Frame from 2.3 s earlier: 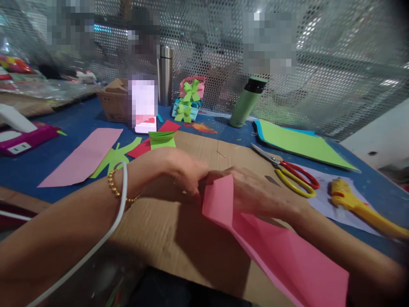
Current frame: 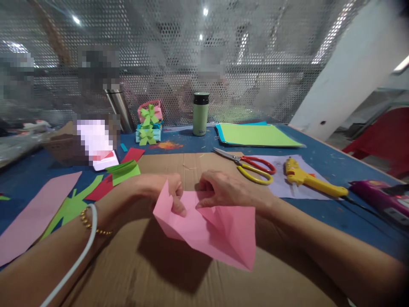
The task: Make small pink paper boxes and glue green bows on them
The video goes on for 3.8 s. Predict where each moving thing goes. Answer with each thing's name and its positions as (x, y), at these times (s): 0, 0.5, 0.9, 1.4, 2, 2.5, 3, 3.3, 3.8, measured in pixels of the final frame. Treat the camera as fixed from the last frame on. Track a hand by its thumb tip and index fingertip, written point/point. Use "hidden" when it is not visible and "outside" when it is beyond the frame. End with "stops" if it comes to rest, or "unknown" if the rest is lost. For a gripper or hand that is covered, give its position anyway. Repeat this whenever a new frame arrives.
creased pink paper sheet: (208, 225) (218, 236) (222, 260) (222, 261) (227, 263) (228, 260) (229, 238) (204, 245) (208, 236)
left hand: (183, 218)/(171, 206) (183, 219)/(164, 207) (183, 218)/(171, 208) (188, 224)/(183, 215) (185, 226)/(183, 224) (187, 221)/(189, 218) (190, 202)/(190, 194) (195, 197)/(199, 193) (199, 193)/(197, 189)
right hand: (199, 206)/(203, 192) (198, 207)/(205, 198) (195, 208)/(207, 200) (196, 211)/(198, 198) (205, 216)/(198, 200) (205, 210)/(210, 203) (205, 194)/(210, 192) (202, 191)/(208, 187) (205, 188)/(211, 188)

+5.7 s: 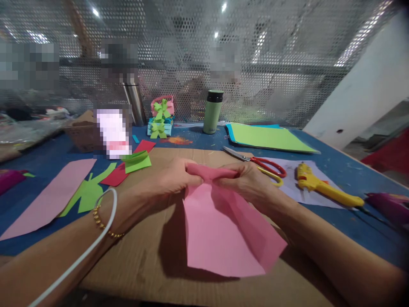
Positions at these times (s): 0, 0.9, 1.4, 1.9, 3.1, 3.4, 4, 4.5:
creased pink paper sheet: (225, 224) (221, 229) (216, 229) (226, 229) (232, 239) (232, 239) (236, 244) (235, 250)
right hand: (218, 183)/(216, 186) (217, 183)/(225, 188) (214, 185)/(226, 187) (217, 183)/(223, 187) (216, 187)/(211, 187) (216, 189)/(212, 187) (218, 193)/(212, 192) (216, 198)/(209, 193)

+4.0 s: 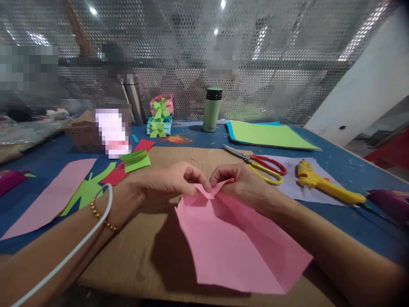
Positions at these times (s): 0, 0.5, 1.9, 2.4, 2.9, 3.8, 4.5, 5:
creased pink paper sheet: (235, 241) (234, 247) (212, 253) (221, 255) (220, 258) (215, 258) (216, 245) (206, 237)
left hand: (198, 201)/(211, 193) (206, 197)/(205, 188) (205, 196)/(219, 183) (208, 200)/(226, 184) (214, 196)/(206, 203) (215, 200)/(205, 205) (196, 223)/(214, 206) (203, 207)/(201, 217)
right hand: (217, 191)/(211, 190) (215, 196)/(208, 192) (215, 193)/(220, 200) (231, 202)/(231, 205) (223, 189)/(235, 203) (224, 200)/(232, 210) (231, 198)/(229, 206) (232, 199)/(234, 209)

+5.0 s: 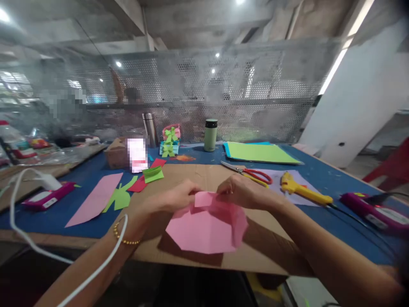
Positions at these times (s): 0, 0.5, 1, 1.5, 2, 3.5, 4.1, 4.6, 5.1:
creased pink paper sheet: (206, 224) (202, 222) (210, 218) (213, 217) (212, 217) (219, 218) stops
left hand: (203, 200)/(202, 210) (207, 197)/(210, 196) (205, 200)/(195, 199) (203, 198)/(193, 199) (203, 197)/(199, 197) (211, 202)/(207, 204) (199, 198)/(197, 201) stops
right hand: (224, 198)/(227, 206) (216, 194)/(214, 200) (220, 197)/(222, 203) (219, 197)/(220, 203) (217, 197)/(219, 202) (219, 200)/(219, 205) (220, 201)/(226, 206) (213, 190)/(226, 198) (221, 201)/(219, 202)

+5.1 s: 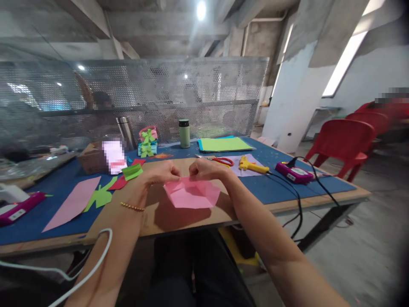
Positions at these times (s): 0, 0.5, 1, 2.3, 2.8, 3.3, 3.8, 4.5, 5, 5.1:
creased pink paper sheet: (192, 193) (192, 196) (182, 196) (189, 190) (183, 187) (182, 181) (180, 175) stops
left hand: (177, 181)/(174, 184) (182, 182)/(176, 181) (185, 185)/(181, 185) (186, 182)/(185, 182) (180, 178)/(177, 179) (180, 175)/(177, 175) (177, 174)/(179, 173) (176, 174)/(174, 173) (180, 172)/(175, 173) (179, 171)/(175, 173)
right hand: (194, 180)/(193, 182) (193, 180)/(195, 182) (185, 169)/(198, 176) (187, 170)/(202, 174) (190, 174)/(193, 176) (191, 179)/(189, 177) (191, 164)/(192, 169) (192, 167)/(198, 173) stops

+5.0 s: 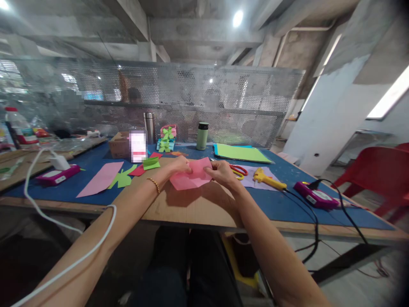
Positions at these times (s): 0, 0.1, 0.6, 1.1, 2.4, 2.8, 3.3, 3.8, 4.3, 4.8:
creased pink paper sheet: (192, 174) (191, 174) (192, 173) (195, 197) (206, 186) (189, 189) (195, 185) stops
left hand: (193, 171)/(188, 171) (192, 170)/(188, 171) (188, 173)/(185, 174) (198, 188)/(198, 186) (191, 177)/(184, 174) (186, 169)/(185, 171) stops
right hand: (206, 170)/(210, 175) (206, 170)/(210, 176) (206, 170)/(209, 176) (202, 172)/(211, 179) (199, 179)/(200, 174) (192, 175)/(193, 174) (202, 172)/(204, 173) (192, 169)/(194, 175) stops

